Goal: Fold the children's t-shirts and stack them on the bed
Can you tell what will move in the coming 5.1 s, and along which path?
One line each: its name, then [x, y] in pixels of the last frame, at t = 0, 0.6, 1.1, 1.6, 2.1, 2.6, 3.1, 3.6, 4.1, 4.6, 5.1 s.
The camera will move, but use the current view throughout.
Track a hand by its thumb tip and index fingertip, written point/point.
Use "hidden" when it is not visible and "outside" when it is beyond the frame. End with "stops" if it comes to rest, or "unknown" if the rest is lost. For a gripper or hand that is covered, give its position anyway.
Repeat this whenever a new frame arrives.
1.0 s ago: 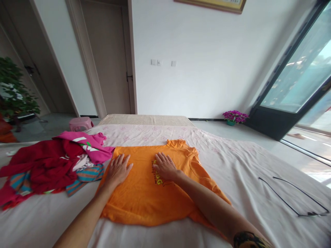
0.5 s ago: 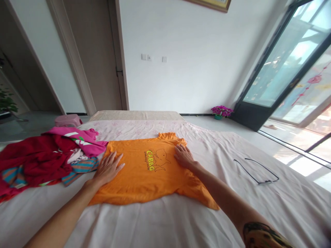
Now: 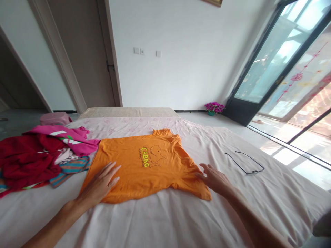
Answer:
left hand: [116, 177]/[119, 167] [112, 199]/[122, 181] [92, 196]/[109, 192] [91, 196]/[94, 203] [127, 155]/[128, 150] [113, 158]/[110, 148] [111, 158]/[109, 149] [111, 157]/[109, 149] [110, 157]/[110, 150] [105, 169]/[105, 159] [103, 173]/[104, 162]
right hand: [197, 174]/[199, 167] [200, 181]/[198, 171] [199, 193]/[195, 186] [197, 192]/[194, 196] [156, 162]/[155, 152] [165, 151]/[166, 143] [154, 147]/[157, 139] [172, 141]/[175, 136] [146, 167]/[146, 155] [177, 162]/[176, 153] [177, 162]/[176, 153]

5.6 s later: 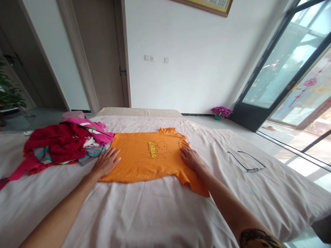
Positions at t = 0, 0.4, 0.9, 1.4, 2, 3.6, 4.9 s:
left hand: [118, 159]/[118, 150] [118, 158]/[119, 150] [118, 159]/[119, 152] [112, 183]/[118, 174] [112, 167]/[116, 166] unknown
right hand: [182, 154]/[181, 148] [184, 154]/[181, 148] [184, 154]/[181, 149] [190, 174]/[189, 172] [199, 169]/[195, 171] [198, 152]/[198, 148] [205, 156]/[200, 150]

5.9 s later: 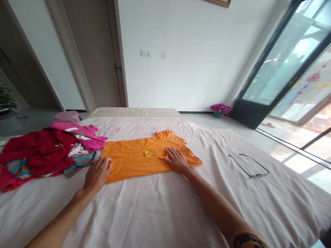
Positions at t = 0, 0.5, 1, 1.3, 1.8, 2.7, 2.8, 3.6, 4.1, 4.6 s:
left hand: [111, 164]/[111, 162] [107, 163]/[101, 157] [107, 165]/[104, 155] [108, 166]/[107, 155] [103, 168]/[104, 158] [120, 161]/[124, 154] [125, 163]/[126, 154] [115, 149]/[116, 145] [111, 146]/[112, 140] [109, 150]/[110, 149]
right hand: [166, 158]/[166, 150] [168, 156]/[168, 149] [168, 155]/[167, 150] [168, 156]/[167, 149] [167, 153]/[166, 149] [167, 149]/[168, 142] [169, 149]/[170, 142] [172, 136]/[170, 133] [169, 135]/[170, 132] [180, 136]/[177, 133]

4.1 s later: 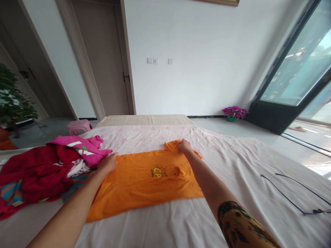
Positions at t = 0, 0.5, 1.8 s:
orange children's t-shirt: [151, 180] [153, 181] [153, 193]
left hand: [115, 161]/[117, 153] [112, 169]/[113, 167] [94, 199]/[101, 198]
right hand: [180, 147]/[181, 143] [195, 150]/[191, 147] [221, 185]/[211, 182]

